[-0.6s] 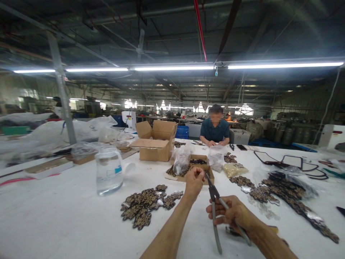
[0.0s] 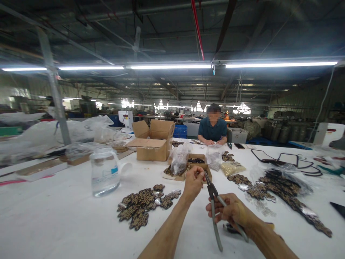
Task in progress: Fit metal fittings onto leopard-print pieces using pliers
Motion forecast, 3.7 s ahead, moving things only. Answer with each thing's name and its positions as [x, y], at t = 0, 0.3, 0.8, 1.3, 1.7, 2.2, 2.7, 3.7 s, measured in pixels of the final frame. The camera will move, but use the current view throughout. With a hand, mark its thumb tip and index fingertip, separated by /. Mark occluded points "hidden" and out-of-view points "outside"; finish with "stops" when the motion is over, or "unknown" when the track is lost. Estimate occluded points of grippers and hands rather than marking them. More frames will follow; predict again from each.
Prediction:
right hand: [227, 219]/[211, 204] [228, 217]/[212, 203] [219, 203]/[215, 200] [221, 218]/[210, 188] [223, 218]/[210, 189] [223, 217]/[210, 187] [222, 219]/[209, 197] [215, 207]/[208, 201]

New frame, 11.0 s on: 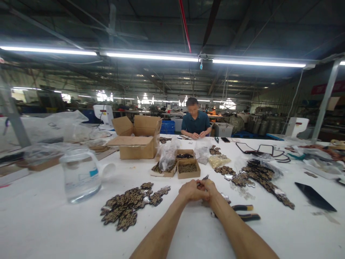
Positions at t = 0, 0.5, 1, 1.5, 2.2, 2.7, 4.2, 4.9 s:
grey long-nose pliers: hidden hidden [205, 175] [205, 170] [210, 172] [208, 173] [212, 174] [212, 176]
small leopard-print piece: [206, 204] [206, 204] [206, 204] [206, 204] [206, 204] [206, 204] [227, 195] [225, 194]

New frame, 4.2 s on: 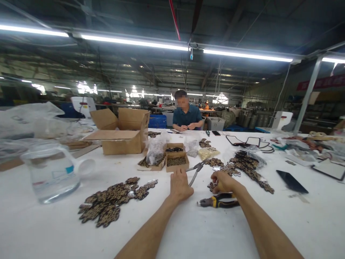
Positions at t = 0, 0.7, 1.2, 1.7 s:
small leopard-print piece: [212, 186] [210, 186] [210, 183] [225, 167]
right hand: [215, 193]/[212, 181] [210, 193]/[211, 182] [212, 189]/[210, 181] [223, 162]/[223, 160]

